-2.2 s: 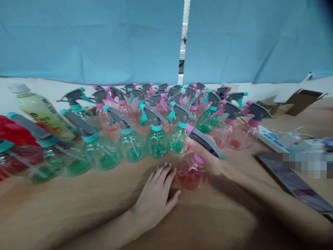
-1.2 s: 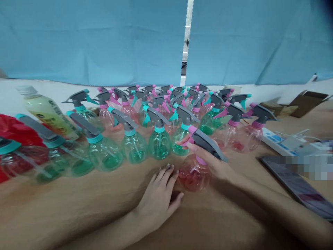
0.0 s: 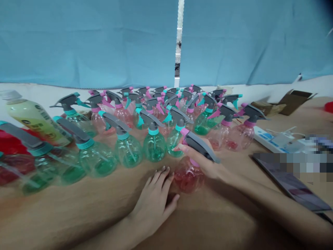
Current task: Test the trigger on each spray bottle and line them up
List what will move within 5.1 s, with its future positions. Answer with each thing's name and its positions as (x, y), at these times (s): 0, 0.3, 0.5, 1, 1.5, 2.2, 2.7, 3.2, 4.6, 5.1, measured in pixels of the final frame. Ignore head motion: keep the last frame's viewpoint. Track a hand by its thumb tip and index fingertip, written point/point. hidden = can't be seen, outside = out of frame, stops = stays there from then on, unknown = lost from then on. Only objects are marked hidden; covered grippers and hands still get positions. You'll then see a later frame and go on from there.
pink spray bottle with grey head: (191, 167) (192, 170) (192, 170) (193, 171) (194, 170) (215, 155) (202, 137) (200, 131) stops
pink spray bottle with grey head: (223, 130) (223, 130) (223, 130) (223, 130) (223, 130) (223, 130) (223, 130) (223, 130) (226, 131) (233, 168)
left hand: (175, 195)/(175, 178) (176, 194)/(175, 178) (176, 194)/(175, 178) (176, 194)/(174, 178) (176, 194)/(175, 176) (176, 192)/(174, 175) (174, 191)/(174, 174) (175, 190)/(175, 173) (211, 177)/(215, 168) (221, 187)/(212, 157)
right hand: (180, 149)/(181, 153) (182, 149)/(185, 156) (181, 150)/(182, 154) (180, 154)/(177, 147) (186, 154)/(187, 154) (211, 159)/(213, 149) (200, 137)/(205, 133) (197, 131)/(201, 128) (221, 128)/(228, 124) (230, 171)/(232, 157)

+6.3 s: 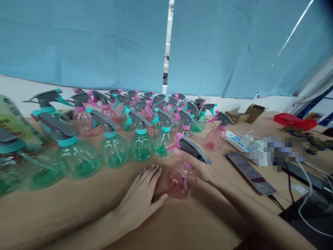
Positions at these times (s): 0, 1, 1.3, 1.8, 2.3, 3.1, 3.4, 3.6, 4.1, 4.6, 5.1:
pink spray bottle with grey head: (185, 172) (172, 160) (172, 159) (173, 158) (173, 159) (174, 160) (174, 160) (174, 159) (174, 160) stops
right hand: (175, 151)/(171, 147) (172, 141)/(168, 145) (167, 144)/(165, 143) (167, 145)/(162, 138) (166, 144)/(162, 141) (167, 145)/(163, 143) (168, 145)/(163, 139) (167, 144)/(163, 139) (167, 144)/(164, 143) (168, 143)/(167, 148) (171, 145)/(169, 144)

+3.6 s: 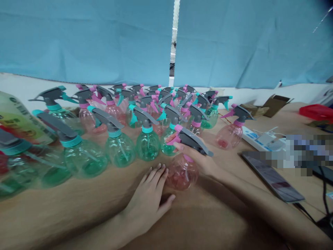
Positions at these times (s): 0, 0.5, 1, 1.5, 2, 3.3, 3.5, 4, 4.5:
right hand: (176, 145)/(171, 139) (176, 145)/(172, 143) (177, 144)/(175, 149) (180, 145)/(178, 144) (179, 145)/(176, 147) (172, 152)/(170, 145) (173, 151)/(173, 146) (175, 148)/(174, 147) (176, 148)/(173, 141)

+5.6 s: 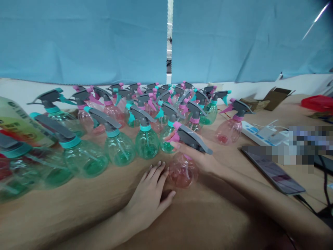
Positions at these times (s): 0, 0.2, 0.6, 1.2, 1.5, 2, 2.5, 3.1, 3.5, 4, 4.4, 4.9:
pink spray bottle with grey head: (184, 162) (184, 163) (186, 163) (185, 163) (185, 163) (185, 163) (185, 163) (185, 163) (184, 164) (189, 167) (223, 148) (213, 127)
left hand: (172, 192)/(170, 172) (172, 192)/(170, 172) (173, 192)/(170, 172) (173, 191)/(170, 172) (173, 191)/(170, 172) (172, 192)/(169, 172) (172, 192)/(170, 172) (172, 191)/(169, 172) (172, 191)/(169, 173) (171, 189)/(168, 171) (187, 191)/(186, 173) (215, 185)/(214, 168)
right hand: (174, 145)/(171, 139) (174, 145)/(174, 145) (175, 144)/(178, 147) (173, 145)/(170, 139) (173, 145)/(170, 137) (173, 145)/(170, 139) (173, 145)/(174, 145) (173, 145)/(171, 141) (171, 148)/(172, 145) (181, 168)/(181, 152) (221, 145)/(225, 145) (210, 123)/(215, 124)

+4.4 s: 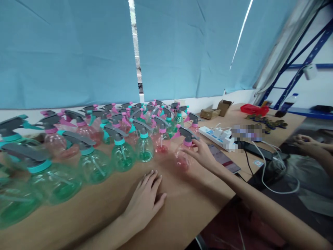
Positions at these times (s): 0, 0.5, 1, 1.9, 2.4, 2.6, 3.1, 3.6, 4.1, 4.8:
pink spray bottle with grey head: (185, 151) (179, 136) stops
pink spray bottle with grey head: (194, 128) (194, 128) (194, 128) (193, 129) (199, 142) (184, 160) (137, 188) (133, 189) (141, 173) (142, 172)
left hand: (163, 193)/(162, 178) (185, 183)/(184, 169) (189, 173)/(188, 163) (186, 166)/(191, 170) (186, 167)/(184, 153) (185, 180)/(175, 154) (146, 208)/(134, 176) (142, 211)/(131, 176) (141, 207)/(135, 183) (140, 205)/(136, 182)
right hand: (181, 149)/(187, 148) (175, 133)/(181, 133) (174, 128)/(178, 127) (192, 123)/(192, 121) (198, 137)/(200, 135) (184, 151)/(184, 144) (115, 184)/(125, 171) (108, 179)/(106, 173) (129, 158)/(128, 159) (130, 156)/(134, 163)

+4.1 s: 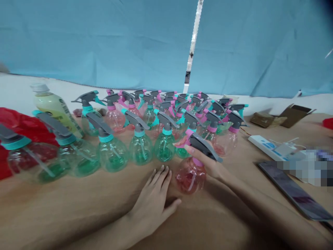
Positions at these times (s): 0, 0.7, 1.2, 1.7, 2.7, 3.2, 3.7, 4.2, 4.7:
right hand: (186, 149)/(181, 149) (186, 147)/(186, 155) (185, 148)/(180, 144) (186, 150)/(181, 145) (186, 149)/(181, 146) (187, 148)/(189, 153) (187, 150)/(188, 155) (187, 152)/(184, 146) (188, 151)/(185, 148)

